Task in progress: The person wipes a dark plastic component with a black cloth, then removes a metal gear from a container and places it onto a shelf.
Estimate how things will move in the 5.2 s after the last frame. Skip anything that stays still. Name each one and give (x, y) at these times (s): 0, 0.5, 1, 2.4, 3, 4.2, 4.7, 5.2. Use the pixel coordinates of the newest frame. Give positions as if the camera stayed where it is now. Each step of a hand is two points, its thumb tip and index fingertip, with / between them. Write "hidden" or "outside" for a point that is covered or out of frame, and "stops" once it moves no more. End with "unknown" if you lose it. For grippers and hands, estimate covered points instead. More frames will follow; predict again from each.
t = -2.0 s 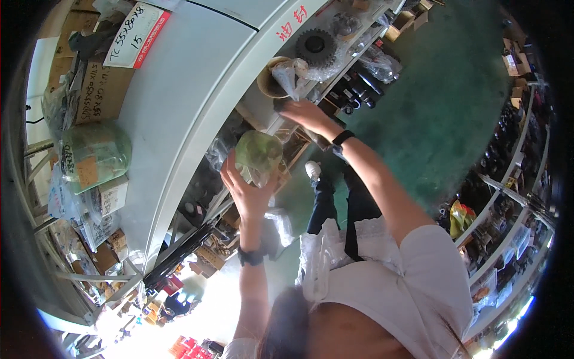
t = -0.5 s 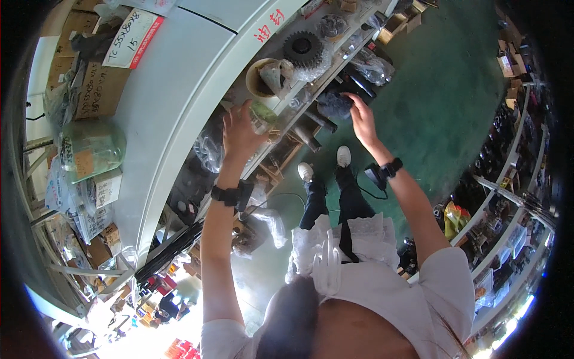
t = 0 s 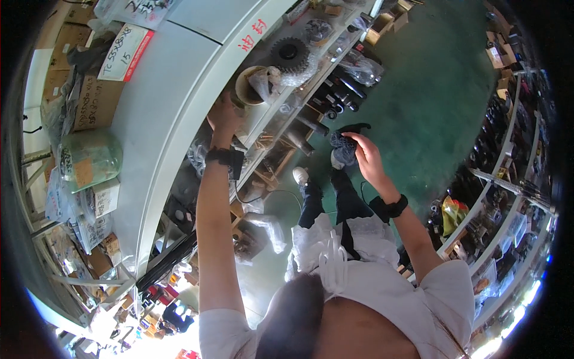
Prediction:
black cloth: (343, 146) (358, 119) (338, 125) (340, 134) (356, 132) (267, 115) (273, 104) (261, 113)
yellow round container with plastic bag: (257, 85) (257, 85) (257, 85) (257, 85) (256, 90) (279, 192) (280, 190) (290, 189)
left hand: (244, 120)/(227, 92) (296, 158)/(283, 132) (320, 156)/(312, 149) (347, 192)/(347, 184) (250, 107)/(256, 109) (286, 216)/(279, 206) (282, 208)/(278, 203) (287, 208)/(283, 198)
right hand: (358, 146)/(346, 135) (379, 129)/(377, 113) (366, 125)/(377, 112) (337, 152)/(339, 139) (353, 141)/(351, 131) (259, 107)/(256, 103) (274, 119)/(272, 114) (253, 99)/(250, 97)

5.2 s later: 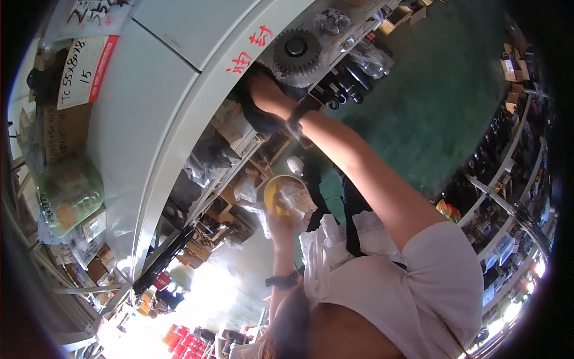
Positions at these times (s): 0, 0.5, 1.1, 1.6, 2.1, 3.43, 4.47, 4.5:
black cloth: (260, 106) (280, 94) (337, 129) (349, 124) (368, 109) (320, 66) (372, 74) (369, 70)
yellow round container with plastic bag: (287, 197) (284, 170) (262, 102) (247, 81) (259, 75) stops
dark part in clear bag: (331, 22) (331, 22) (331, 22) (331, 22) (331, 22) (331, 22) (374, 74) (369, 84)
left hand: (282, 211)/(278, 199) (272, 191)/(270, 180) (251, 125)/(251, 112) (235, 104)/(237, 100) (307, 83)/(265, 80) (306, 70)/(263, 52) (359, 95)/(363, 65) (354, 105)/(358, 75)
right hand: (251, 90)/(248, 87) (290, 109)/(284, 102) (345, 141)/(340, 126) (352, 141)/(352, 126) (367, 124)/(371, 106) (321, 66)/(314, 63) (367, 88)/(361, 83) (364, 83)/(359, 76)

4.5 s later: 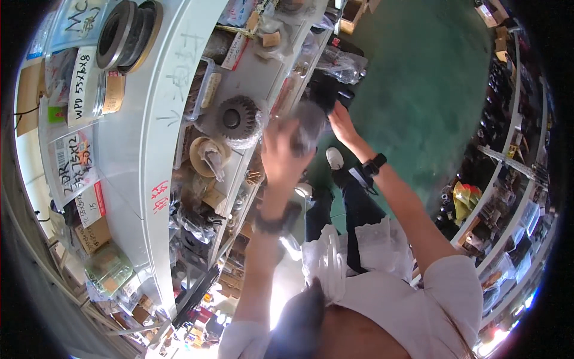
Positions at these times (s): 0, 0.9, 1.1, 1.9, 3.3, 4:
black cloth: (325, 92) (269, 85) (246, 82) (263, 74) (266, 81) (264, 84)
dark part in clear bag: (305, 127) (308, 198) (303, 199) (292, 207) (312, 177) (305, 175)
left hand: (307, 146)/(293, 122) (321, 210)/(299, 196) (315, 210)/(293, 198) (305, 214)/(283, 203) (326, 183)/(300, 175) (320, 182)/(294, 178)
right hand: (323, 109)/(317, 102) (276, 97)/(270, 92) (258, 89)/(256, 88) (272, 84)/(269, 79) (264, 101)/(248, 97) (268, 100)/(251, 89)

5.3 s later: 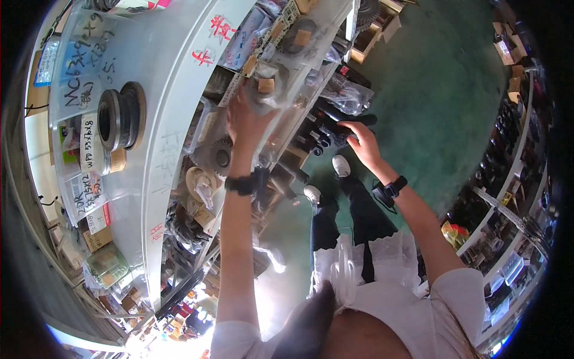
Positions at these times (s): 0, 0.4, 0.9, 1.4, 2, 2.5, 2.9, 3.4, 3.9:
black cloth: (339, 131) (340, 143) (334, 106) (290, 98) (298, 74) (284, 95) (282, 100) (279, 101) (300, 82)
bagged metal ring with brown label: (266, 86) (269, 78) (319, 147) (313, 216) (315, 212) (311, 219) (315, 221) (314, 223) (309, 219)
left hand: (275, 114)/(239, 86) (284, 93)/(248, 77) (330, 161)/(298, 138) (328, 227)/(301, 213) (332, 222)/(305, 207) (326, 230)/(300, 214) (329, 231)/(303, 217) (329, 234)/(303, 219) (326, 230)/(298, 214)
right hand: (348, 139)/(340, 125) (360, 152)/(353, 138) (345, 110)/(340, 96) (247, 105)/(236, 102) (289, 76)/(280, 66) (253, 101)/(242, 90) (272, 109)/(261, 97) (266, 112)/(256, 96) (274, 97)/(271, 81)

